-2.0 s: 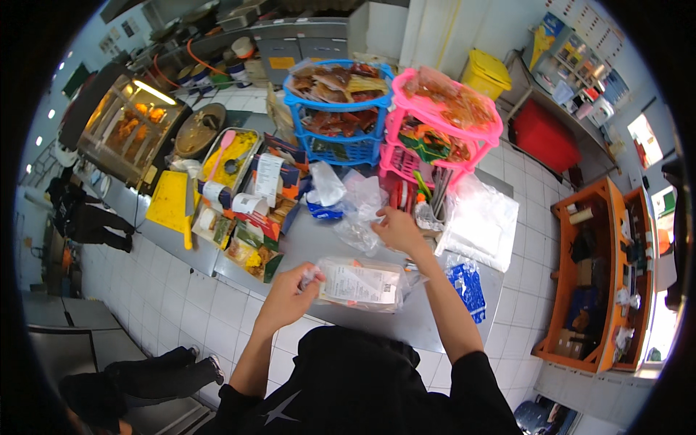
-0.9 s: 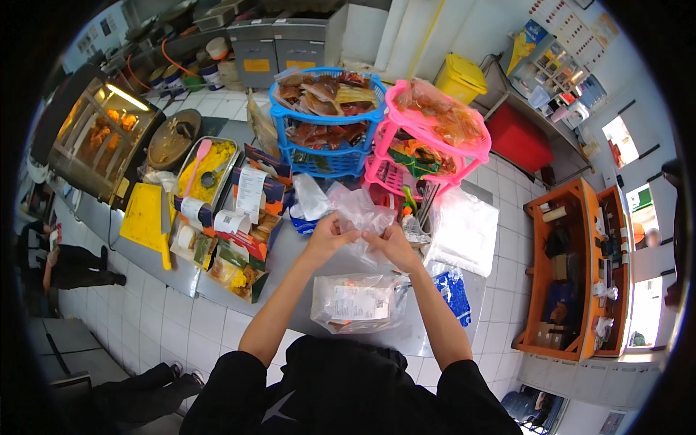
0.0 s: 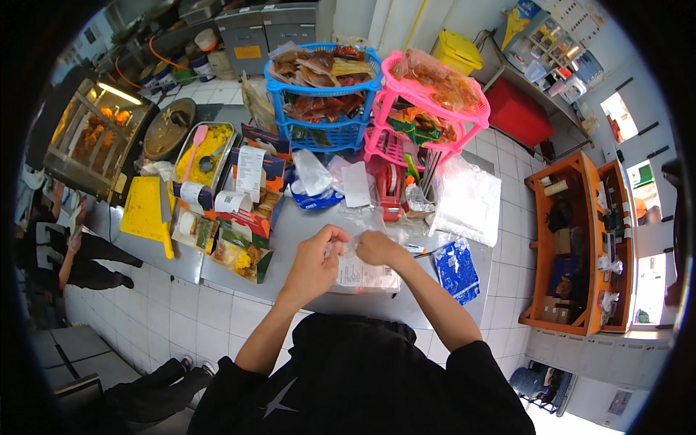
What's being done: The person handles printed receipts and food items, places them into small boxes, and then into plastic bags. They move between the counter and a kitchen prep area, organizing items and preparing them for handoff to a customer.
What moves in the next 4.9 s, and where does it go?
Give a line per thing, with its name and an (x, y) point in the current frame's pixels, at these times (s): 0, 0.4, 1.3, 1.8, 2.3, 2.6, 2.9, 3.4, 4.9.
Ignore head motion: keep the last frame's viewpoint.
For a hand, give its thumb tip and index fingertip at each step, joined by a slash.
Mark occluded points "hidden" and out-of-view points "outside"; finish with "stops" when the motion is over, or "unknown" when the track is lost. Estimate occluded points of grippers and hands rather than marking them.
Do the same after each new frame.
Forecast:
clear plastic glove: (350, 248) (351, 253) (351, 258) (361, 262) (361, 262) (361, 262) (361, 262) (361, 262) (377, 258)
clear plastic glove: (311, 173) (311, 173) (311, 173) (310, 170) (313, 173) (321, 170) (331, 167) (374, 216) (375, 249)
left hand: (337, 249)/(342, 242) (340, 251)/(342, 241) (320, 190)/(313, 197) (310, 186)/(307, 187) (317, 178)/(313, 180) (310, 179)/(307, 179) (328, 191)/(327, 172) (342, 242)/(331, 222) (349, 237)/(345, 223)
right hand: (359, 248)/(360, 249) (359, 256)/(374, 255) (370, 247)/(379, 255) (322, 193)/(320, 183) (326, 176)/(329, 175) (337, 169)/(338, 169) (342, 163)/(342, 164) (402, 236)/(403, 241) (404, 276)/(421, 266)

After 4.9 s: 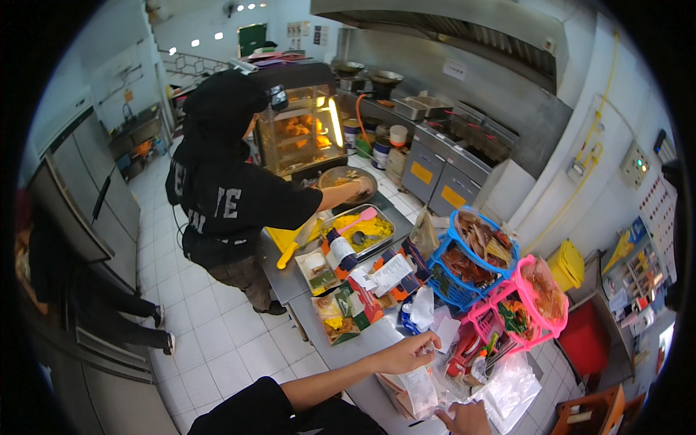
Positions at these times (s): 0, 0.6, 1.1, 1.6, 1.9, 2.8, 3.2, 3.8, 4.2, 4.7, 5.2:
bagged food box with receipt: (408, 389) (408, 389) (408, 389) (408, 389) (414, 397) (443, 395) (409, 413) (397, 387) (393, 402) (389, 406) (392, 400)
clear plastic glove: (435, 386) (442, 379) (431, 383) (421, 387) (416, 388) (412, 401) (380, 373) (405, 383) (373, 412) (383, 411) (389, 407)
clear plastic glove: (442, 378) (451, 376) (439, 381) (427, 386) (422, 388) (424, 407) (384, 376) (409, 386) (376, 416) (386, 413) (396, 408)
strip of clear tape: hidden hidden hidden hidden hidden hidden hidden hidden (471, 364) (483, 388) (399, 412)
left hand: (435, 360)/(438, 349) (445, 384)/(453, 369) (424, 412)/(444, 391) (418, 395)/(424, 371) (415, 394)/(428, 384) (452, 416)/(447, 394) (413, 372)/(398, 370) (412, 367)/(402, 366) (389, 410)/(391, 404) (377, 410)/(385, 407) (380, 407)/(391, 403)
right hand: (438, 411)/(452, 413) (449, 404)/(469, 381) (433, 372)/(419, 378) (402, 377)/(404, 379) (456, 388)/(444, 379) (384, 391)/(380, 391) (431, 392)/(434, 388) (437, 387)/(438, 382) (473, 369)/(475, 368) (498, 378)/(496, 380) (402, 416)/(401, 416)

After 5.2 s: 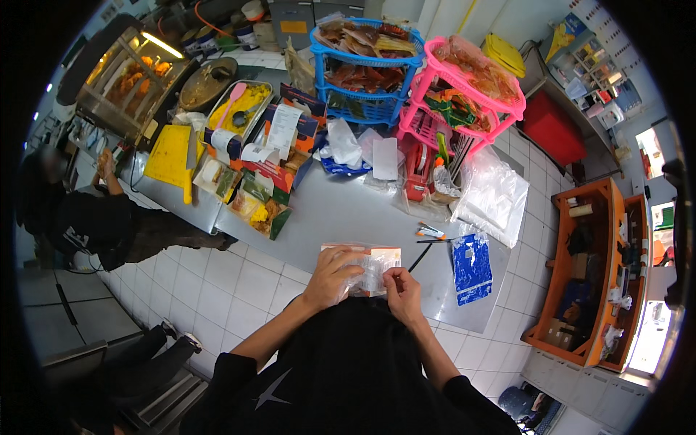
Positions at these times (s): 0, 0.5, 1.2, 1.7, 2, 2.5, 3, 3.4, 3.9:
clear plastic glove: (363, 274) (360, 276) (360, 277) (362, 281) (357, 281) (353, 280) (352, 280) (353, 284) (358, 271)
clear plastic glove: (365, 274) (361, 275) (361, 277) (363, 280) (358, 280) (355, 280) (353, 280) (354, 284) (359, 271)
strip of clear tape: (381, 272) (375, 267) (371, 260) (371, 257) (370, 251) (374, 249) (373, 248) (371, 246) (379, 240)
right hand: (385, 276)/(385, 275) (377, 274)/(380, 273) (374, 274)/(376, 275) (370, 282)/(367, 275) (365, 281)/(362, 280) (362, 282)/(363, 279) (362, 282)/(363, 278) (360, 282)/(362, 279) (359, 271)/(380, 245)

